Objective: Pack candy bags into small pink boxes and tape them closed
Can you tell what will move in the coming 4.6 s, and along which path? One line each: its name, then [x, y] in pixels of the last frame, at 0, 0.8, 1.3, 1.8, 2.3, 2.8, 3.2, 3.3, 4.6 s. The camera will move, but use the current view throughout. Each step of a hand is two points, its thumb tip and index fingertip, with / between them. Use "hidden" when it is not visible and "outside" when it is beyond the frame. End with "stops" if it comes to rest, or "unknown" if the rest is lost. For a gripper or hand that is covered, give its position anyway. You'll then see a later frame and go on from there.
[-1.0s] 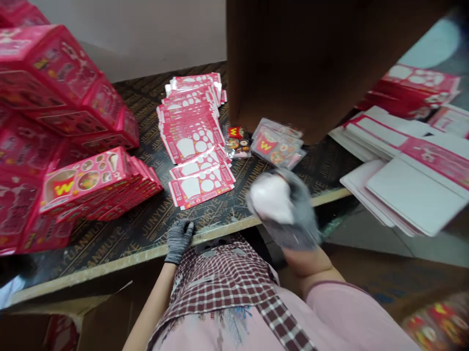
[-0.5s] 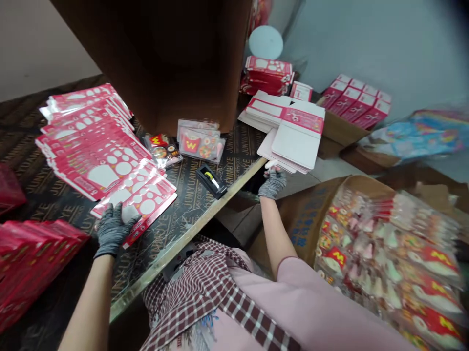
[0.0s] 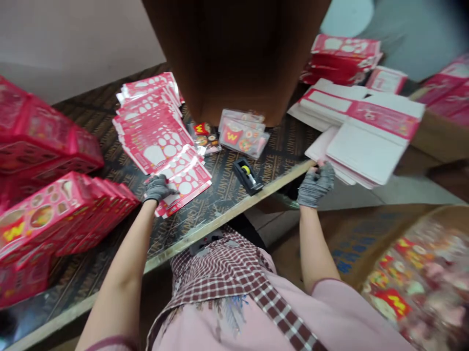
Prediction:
small pink candy box: [185, 190] [182, 206] [176, 206] [161, 213] [177, 216] [175, 219] [155, 221] [153, 222] [166, 211]
clear candy bag: [205, 137] [205, 137] [205, 140] [205, 143] [219, 184] [215, 183] [208, 185] [208, 186] [168, 178]
left hand: [178, 191]/[164, 181] [190, 209]/[178, 185] [195, 215]/[178, 186] [184, 222]/[161, 194] [197, 226]/[182, 194] [198, 229]/[182, 198] [176, 224]/[155, 199] [173, 225]/[154, 200] [176, 223]/[172, 192]

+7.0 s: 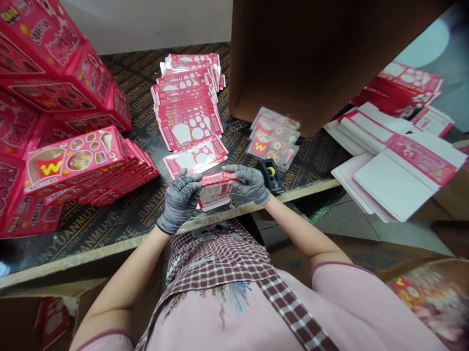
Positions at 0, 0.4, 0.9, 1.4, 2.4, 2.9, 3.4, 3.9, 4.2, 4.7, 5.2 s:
small pink candy box: [215, 190] [222, 185] [228, 187] [228, 187] [228, 184] [219, 181] [213, 192] [214, 196] [215, 196] [224, 180] [223, 180]
left hand: [205, 188]/[205, 188] [214, 183]/[220, 172] [220, 185]/[227, 174] [220, 184]/[224, 175] [223, 183]/[223, 179] [194, 187]/[201, 179] [194, 177]/[194, 166] [205, 186]/[199, 180] [202, 192]/[201, 191] [210, 184]/[220, 173] [212, 182]/[222, 173]
right hand: [225, 181]/[224, 177] [279, 179]/[280, 177] [280, 187]/[281, 189] [285, 190]/[284, 196] [223, 201]/[223, 217] [237, 155]/[230, 156] [223, 168]/[217, 160] [223, 176]/[224, 177] [227, 177]/[225, 180] [281, 178]/[282, 176] [281, 189]/[281, 190]

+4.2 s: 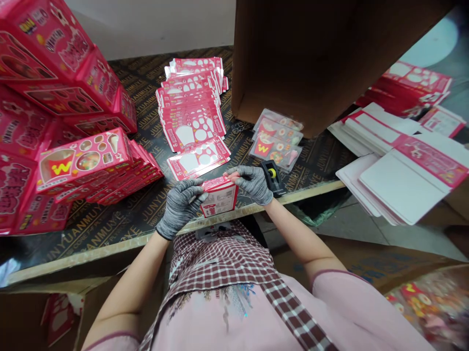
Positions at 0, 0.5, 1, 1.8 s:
small pink candy box: [218, 196] [226, 180] stops
left hand: [205, 192]/[204, 191] [213, 184]/[223, 174] [215, 182]/[225, 173] [215, 186]/[219, 176]
right hand: [229, 177]/[228, 180] [284, 179]/[284, 177] [284, 190]/[283, 191] [236, 188]/[222, 189]

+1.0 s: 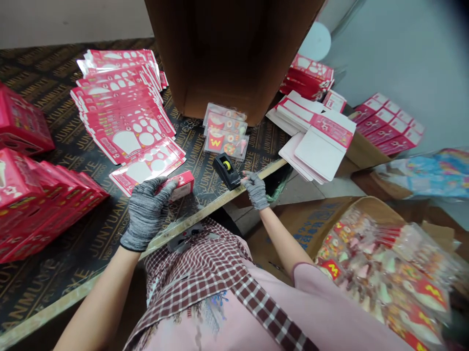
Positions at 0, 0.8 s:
right hand: [241, 180]/[241, 181] [186, 194]/[174, 198]

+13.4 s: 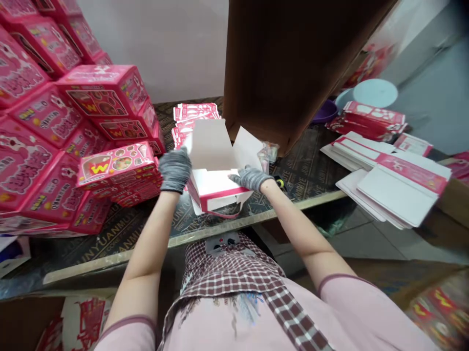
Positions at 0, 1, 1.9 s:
large pink and white carton: [220, 175] [214, 176] [213, 189]
right hand: [228, 177]/[231, 174] [219, 159]/[222, 140] [211, 184]/[203, 160]

